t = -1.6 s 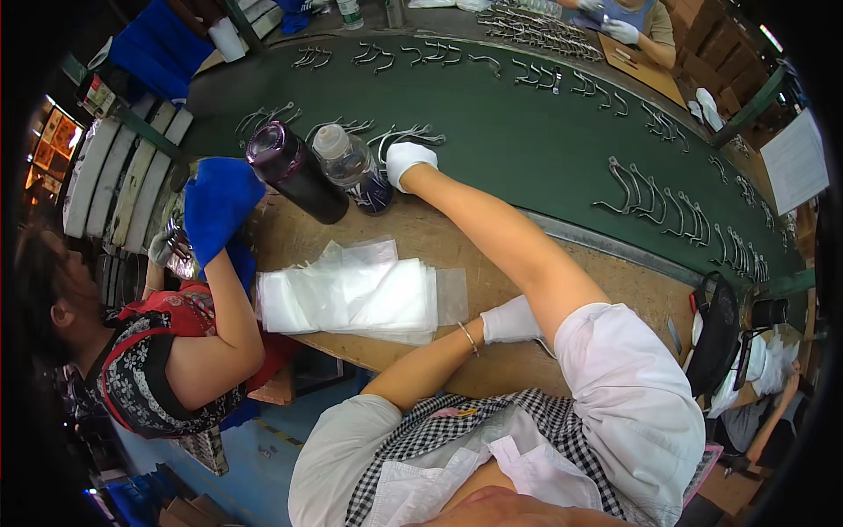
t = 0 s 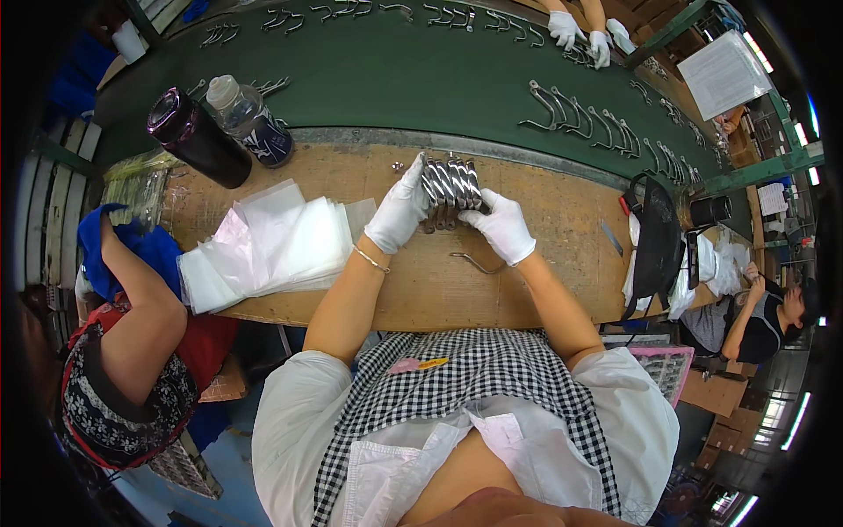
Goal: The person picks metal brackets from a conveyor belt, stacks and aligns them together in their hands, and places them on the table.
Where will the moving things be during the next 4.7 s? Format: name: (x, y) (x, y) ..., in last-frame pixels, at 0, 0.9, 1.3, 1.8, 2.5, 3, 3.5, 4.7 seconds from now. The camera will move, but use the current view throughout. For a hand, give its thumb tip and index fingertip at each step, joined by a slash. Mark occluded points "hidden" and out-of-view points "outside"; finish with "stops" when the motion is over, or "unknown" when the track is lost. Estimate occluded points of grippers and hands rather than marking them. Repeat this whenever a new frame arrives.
bunch of curved metal brackets: (449, 184) (449, 186) (444, 164) (469, 186) (499, 207) (501, 180) (436, 79) (503, 91)
bunch of curved metal brackets: (267, 92) (267, 92) (267, 92) (267, 92) (267, 92) (267, 92) (267, 92) (302, 83)
left hand: (416, 158)/(453, 154) (431, 174)/(455, 165) (457, 199)/(465, 174) (480, 221)/(482, 204) (472, 244)/(487, 218) (473, 209)/(469, 176) (461, 191)/(456, 170) (458, 198)/(450, 195)
right hand: (465, 216)/(471, 205) (480, 214)/(478, 203) (492, 189)/(443, 215) (475, 192)/(454, 190) (494, 189)/(483, 179) (498, 166)/(492, 153) (438, 65)/(442, 60) (313, 117)/(317, 113)

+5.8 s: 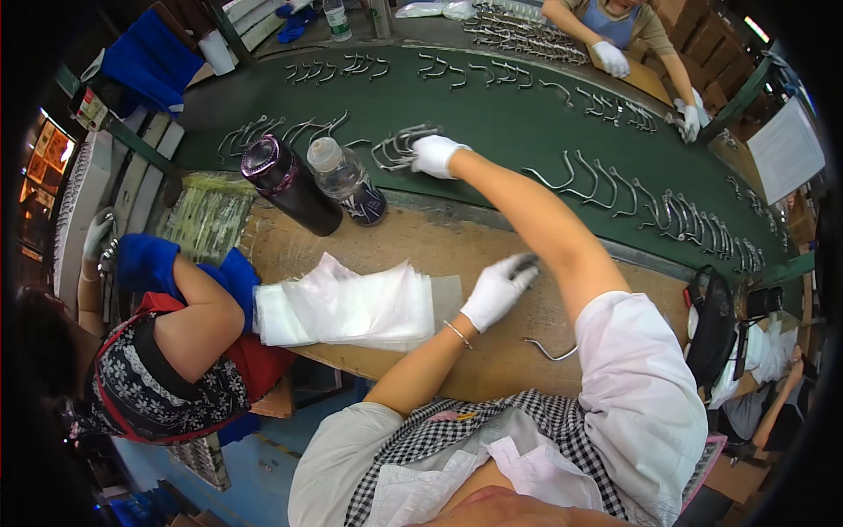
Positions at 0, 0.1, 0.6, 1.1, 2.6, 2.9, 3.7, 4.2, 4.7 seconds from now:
bunch of curved metal brackets: (402, 148) (420, 163) (533, 267) (536, 281) (544, 280) (554, 285) (577, 250) (505, 154) (539, 152)
left hand: (533, 272)/(531, 258) (505, 245)/(510, 235) (504, 244)/(531, 239) (512, 251)/(540, 252) (552, 315)/(559, 299) (545, 329)/(560, 316) (546, 289)/(545, 257) (539, 278)/(538, 261) (541, 281)/(542, 267)
right hand: (418, 167)/(422, 160) (443, 184)/(447, 173) (539, 289)/(548, 277) (553, 294)/(552, 285) (553, 274)/(532, 269) (559, 273)/(547, 258) (574, 233)/(569, 220) (504, 132)/(503, 121) (594, 168)/(600, 175)

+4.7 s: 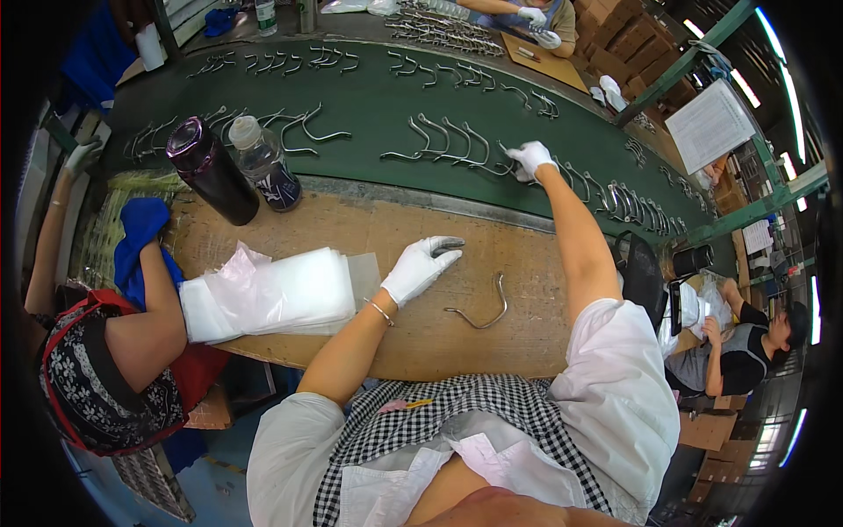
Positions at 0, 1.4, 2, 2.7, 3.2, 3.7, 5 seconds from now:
bunch of curved metal brackets: (444, 141) (457, 152) (502, 166) stops
single curved metal bracket: (487, 324) (487, 324) (526, 328) (665, 412) hidden hidden hidden
left hand: (452, 256)/(452, 244) (450, 258)/(452, 245) (435, 252)/(438, 244) (420, 233)/(424, 227) (421, 259)/(422, 250) (352, 325)/(349, 312) (360, 337)/(358, 329)
right hand: (498, 151)/(505, 158) (459, 176)/(462, 156) (517, 338)/(518, 327) (648, 406)/(650, 406) (640, 376)/(658, 368) (564, 348)/(569, 332) (560, 345)/(559, 334)

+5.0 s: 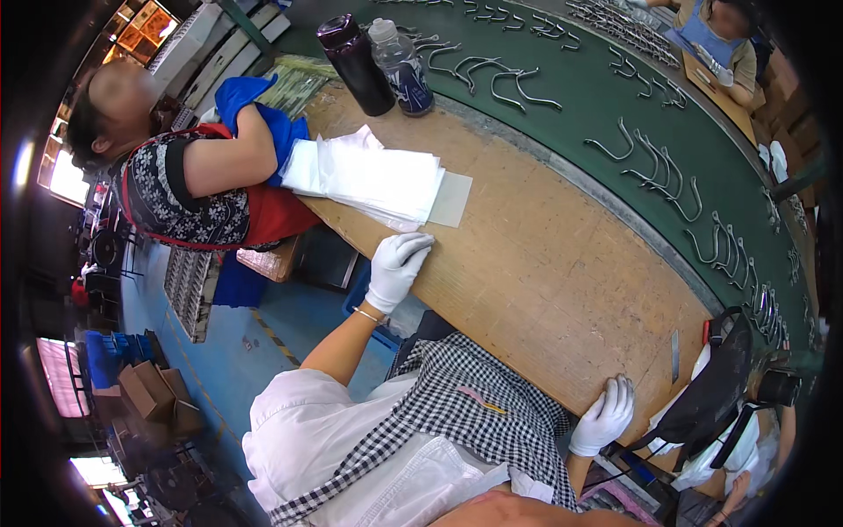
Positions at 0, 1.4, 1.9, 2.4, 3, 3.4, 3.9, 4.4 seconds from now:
stack of clear plastic bags: (369, 179) (369, 179) (423, 193) stops
left hand: (428, 249)/(430, 240) (291, 175)/(284, 164) (435, 244)/(450, 230) (472, 260)/(473, 246) (561, 280)/(603, 317) (522, 242)/(594, 277) (579, 299)/(609, 288) (607, 328)/(633, 264)
right hand: (608, 395)/(616, 382) (610, 397)/(617, 383) (613, 374)/(624, 358) (590, 334)/(597, 320) (587, 333)/(591, 323) (560, 328)/(561, 320) (533, 345)/(537, 339) (521, 357)/(524, 344)

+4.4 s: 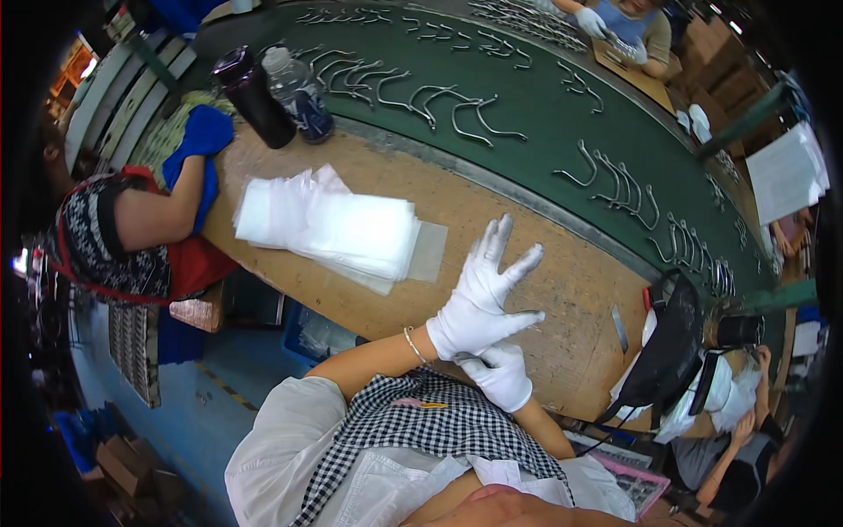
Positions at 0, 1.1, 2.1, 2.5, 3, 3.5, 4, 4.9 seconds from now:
bunch of curved metal brackets: (461, 113) (458, 104) (381, 88) (439, 118) (493, 239) (502, 270) (498, 272) (494, 263)
left hand: (537, 317)/(550, 252) (501, 234)/(507, 234) (499, 242)/(500, 240) (469, 188)/(480, 186) (489, 219)/(506, 221) (488, 222)/(518, 244) (487, 221)/(520, 251) (486, 235)/(517, 248)
right hand: (459, 361)/(459, 349) (463, 134)/(472, 133) (395, 114)/(404, 106) (461, 149)/(468, 139) (503, 276)/(517, 265) (502, 302)/(508, 292) (493, 308)/(505, 294) (561, 248)/(548, 258)

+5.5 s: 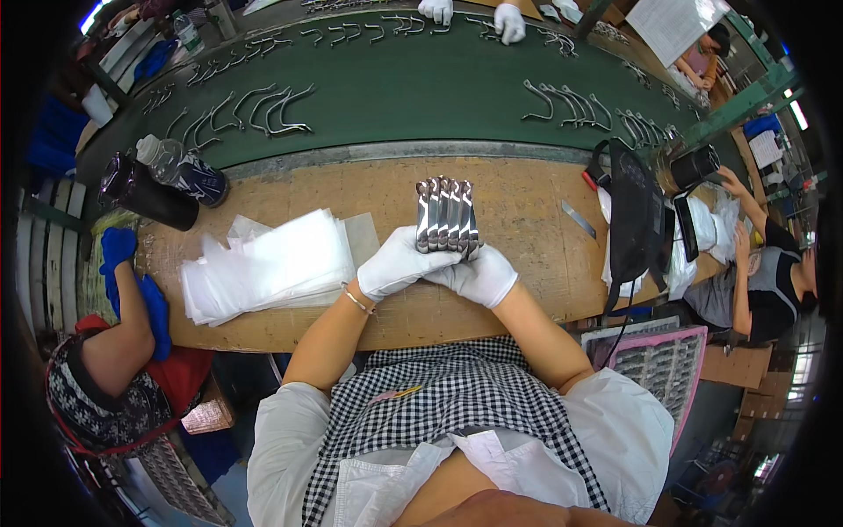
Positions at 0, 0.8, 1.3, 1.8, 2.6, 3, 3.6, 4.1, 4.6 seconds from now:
bunch of curved metal brackets: (447, 216) (472, 231) (460, 239) (508, 120) (485, 88) stops
single curved metal bracket: hidden hidden (427, 236) (452, 228) (471, 272) (448, 286) stops
bunch of curved metal brackets: (273, 111) (273, 111) (273, 111) (273, 111) (273, 111) (321, 107) (309, 98) (303, 98) (375, 179)
left hand: (459, 257)/(463, 238) (463, 280)/(461, 263) (435, 258)/(432, 243) (458, 276)/(460, 261) (472, 283)/(482, 273) (462, 252)/(471, 241) (442, 224)/(445, 213) (439, 224)/(442, 216) (339, 177)/(362, 159)
right hand: (464, 231)/(431, 229) (475, 219)/(460, 209) (452, 234)/(441, 227) (528, 107)/(524, 97) (528, 87)/(539, 88) (354, 120)/(363, 107) (297, 113)/(304, 111) (300, 115)/(302, 112) (398, 202)/(400, 197)

